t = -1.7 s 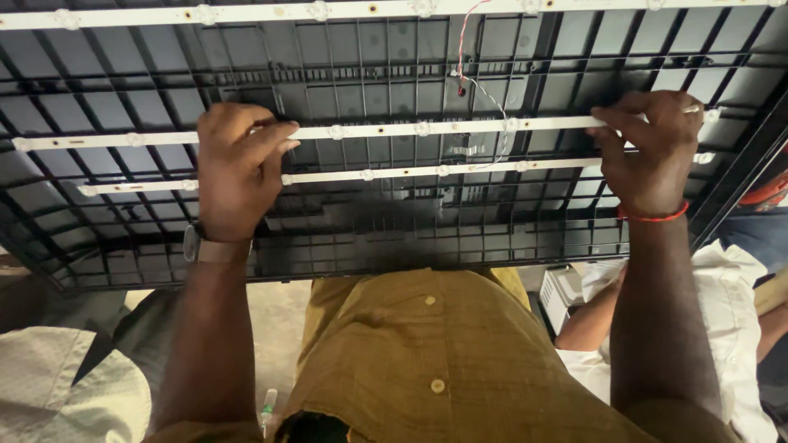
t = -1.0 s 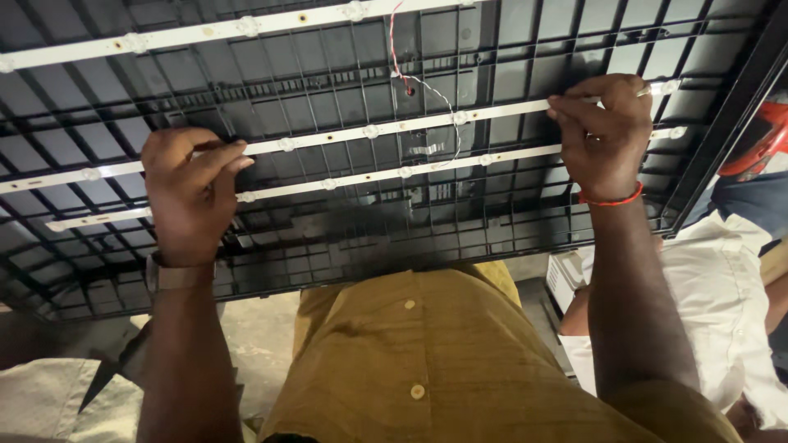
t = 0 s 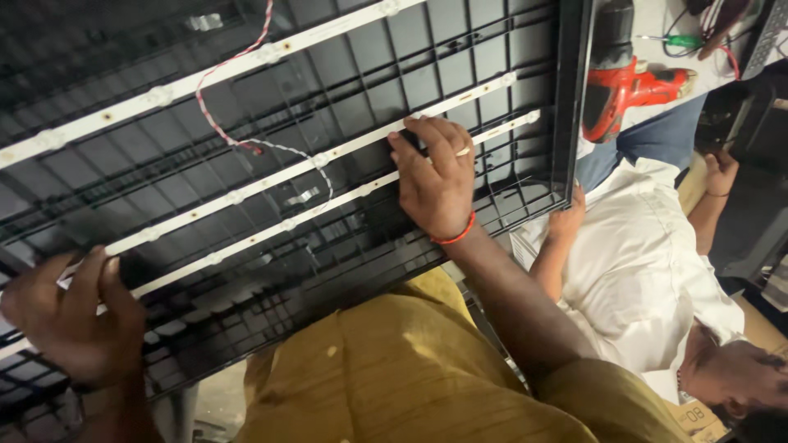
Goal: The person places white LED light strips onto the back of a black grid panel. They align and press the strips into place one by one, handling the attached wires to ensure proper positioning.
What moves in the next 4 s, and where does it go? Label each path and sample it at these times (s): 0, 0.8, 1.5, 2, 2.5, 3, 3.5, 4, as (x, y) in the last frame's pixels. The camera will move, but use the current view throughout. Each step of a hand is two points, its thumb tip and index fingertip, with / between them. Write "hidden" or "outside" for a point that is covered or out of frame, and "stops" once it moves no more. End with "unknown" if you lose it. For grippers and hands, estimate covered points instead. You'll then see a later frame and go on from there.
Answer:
white LED strip: (236, 197) (230, 192) (166, 208) (100, 231) (133, 213) (151, 215) (166, 212) (163, 210)
red and white twisted wire: (201, 92) (201, 92) (201, 92) (201, 92) (201, 92) (201, 92) (190, 104) (258, 101)
left hand: (108, 279)/(103, 263) (163, 267)/(117, 245) (139, 265)/(78, 246) (127, 266)/(58, 246) (128, 266)/(56, 243) (126, 288)/(56, 261) (238, 230)/(186, 176) (234, 216)/(177, 161)
right hand: (398, 153)/(393, 134) (401, 113)/(400, 101) (347, 118)/(329, 109) unknown

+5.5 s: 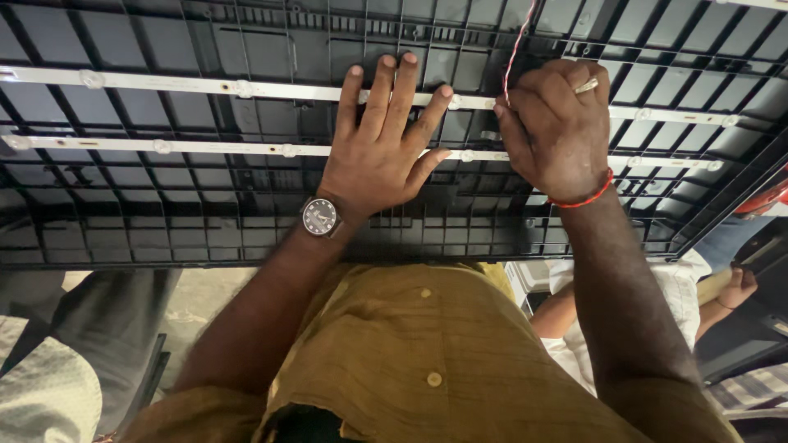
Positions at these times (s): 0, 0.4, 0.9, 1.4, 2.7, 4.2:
white LED strip: (400, 98) (400, 98) (398, 97) (396, 98) (419, 103) (410, 98)
red and white twisted wire: (521, 34) (508, 40) (510, 47) (514, 48) (567, 59) outside
left hand: (461, 146)/(457, 77) (459, 147)/(454, 79) (456, 152)/(448, 82) (454, 150)/(467, 89) (489, 134)/(516, 62) (454, 127)/(466, 78)
right hand: (502, 105)/(508, 105) (503, 109)/(504, 99) (503, 109)/(506, 109) (505, 110)/(504, 103) (536, 66)/(545, 67) (543, 113)/(562, 83)

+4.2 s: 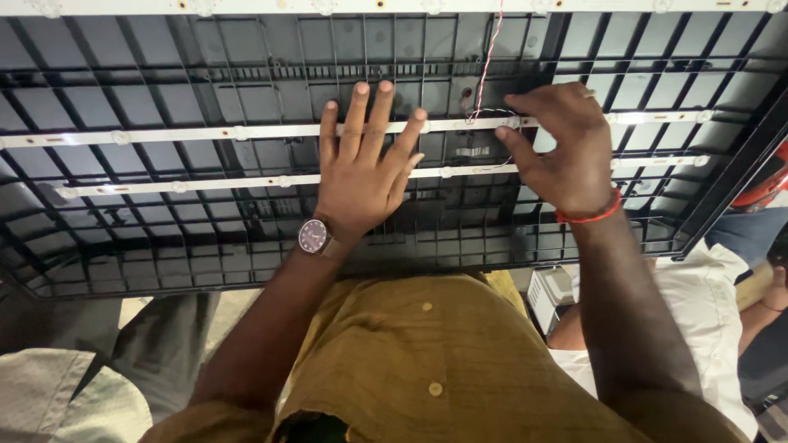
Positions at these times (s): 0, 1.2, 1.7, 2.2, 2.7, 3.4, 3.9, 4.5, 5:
white LED strip: (379, 128) (379, 89) (380, 89) (375, 63) (369, 61) (432, 58) (459, 54) stops
left hand: (423, 149)/(426, 106) (407, 90)/(402, 71) (403, 100)/(404, 77) (397, 68)/(408, 39) (407, 71)/(407, 43) (431, 64)/(437, 41) (444, 64)/(454, 38) (455, 63)/(464, 39) (448, 65)/(462, 44)
right hand: (503, 129)/(513, 102) (540, 91)/(532, 71) (542, 94)/(535, 78) (561, 62)/(541, 48) (554, 65)/(574, 36) (708, 82)/(767, 59) (723, 74)/outside (736, 68)/(753, 57) (739, 62)/(761, 51)

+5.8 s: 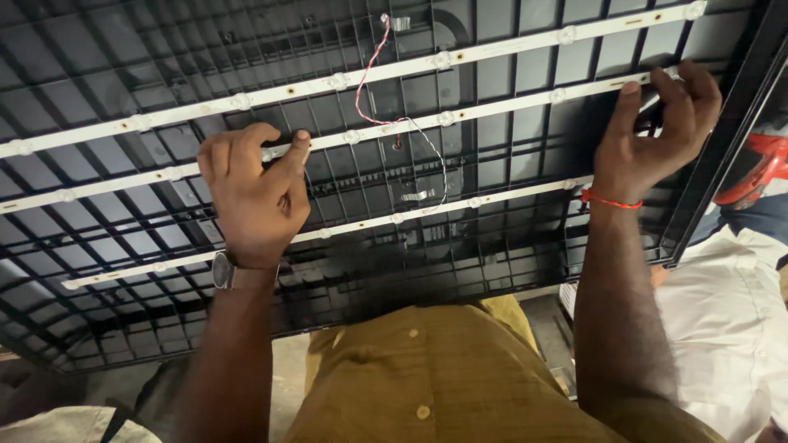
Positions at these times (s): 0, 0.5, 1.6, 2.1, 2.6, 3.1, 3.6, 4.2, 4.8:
white LED strip: (310, 144) (312, 144) (324, 130) (288, 133) (280, 132) (272, 133) (261, 131) (230, 140) (278, 149)
left hand: (300, 151)/(307, 139) (294, 157)/(307, 136) (264, 209)/(217, 158) (204, 214)/(153, 177) (188, 215)/(134, 176) (186, 221)/(123, 179) (163, 235)/(98, 189) (35, 219)/outside (19, 215)/outside
right hand: (637, 55)/(659, 42) (482, 140)/(466, 108) (442, 143)/(421, 119) (428, 147)/(402, 121) (413, 151)/(389, 128) (398, 151)/(372, 127) (379, 150)/(370, 124) (374, 158)/(351, 134) (421, 126)/(411, 98)

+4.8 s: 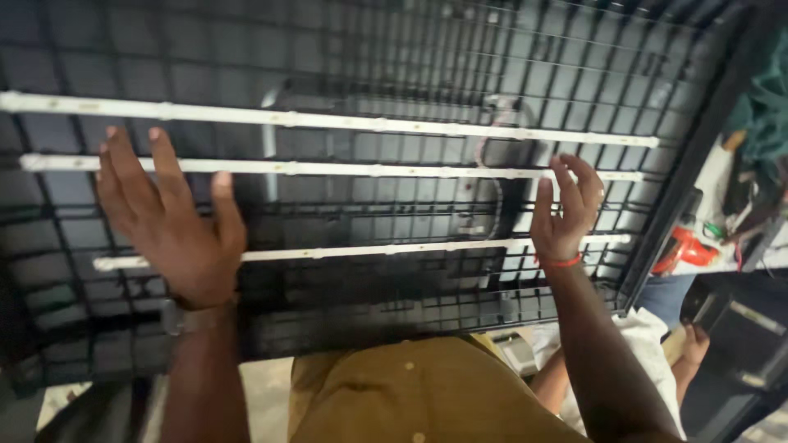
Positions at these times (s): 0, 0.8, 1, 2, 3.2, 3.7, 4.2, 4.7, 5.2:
white LED strip: (406, 126) (391, 131) (391, 131) (397, 119) (380, 54) (360, 57) (379, 53) (384, 53) (389, 55)
red and white twisted wire: (486, 139) (486, 139) (486, 139) (486, 139) (479, 115) (487, 105) stops
left hand: (225, 172)/(161, 132) (288, 119)/(281, 118) (295, 118)/(290, 110) (263, 95)/(274, 98) (285, 28)/(293, 23) (273, 27)/(274, 21) (277, 34)/(283, 28) (291, 30)/(298, 19) (305, 32)/(309, 24)
right hand: (543, 173)/(551, 153) (589, 130)/(599, 125) (591, 129)/(599, 125) (602, 110)/(611, 113) (531, 124)/(539, 93) (747, 49)/(786, 22) (707, 63)/(722, 47) (722, 56)/(736, 40) (732, 55)/(743, 37)

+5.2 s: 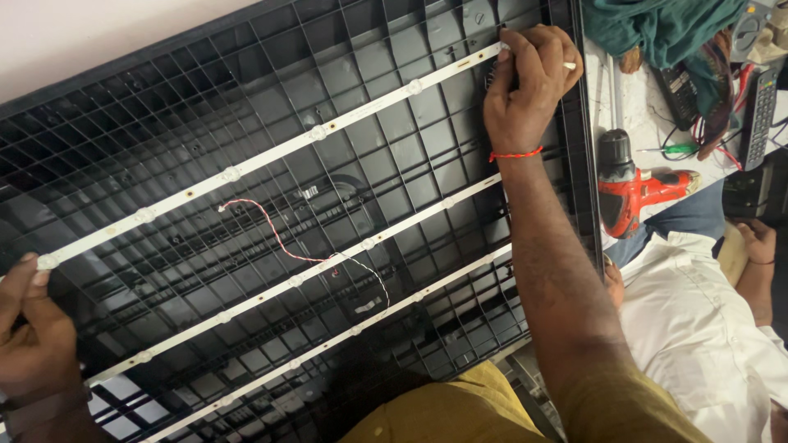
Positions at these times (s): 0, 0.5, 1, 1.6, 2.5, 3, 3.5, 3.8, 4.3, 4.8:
white LED strip: (203, 187) (191, 192) (176, 194) (172, 193) (160, 201) (154, 205) (101, 371) outside outside hidden
left hand: (36, 284)/(40, 272) (29, 276)/(32, 258) (21, 282)/(31, 257) (8, 295)/(19, 263) (18, 275)/outside outside outside outside outside outside
right hand: (504, 36)/(497, 15) (493, 45)/(484, 24) (483, 45)/(463, 20) (486, 63)/(462, 21) unknown

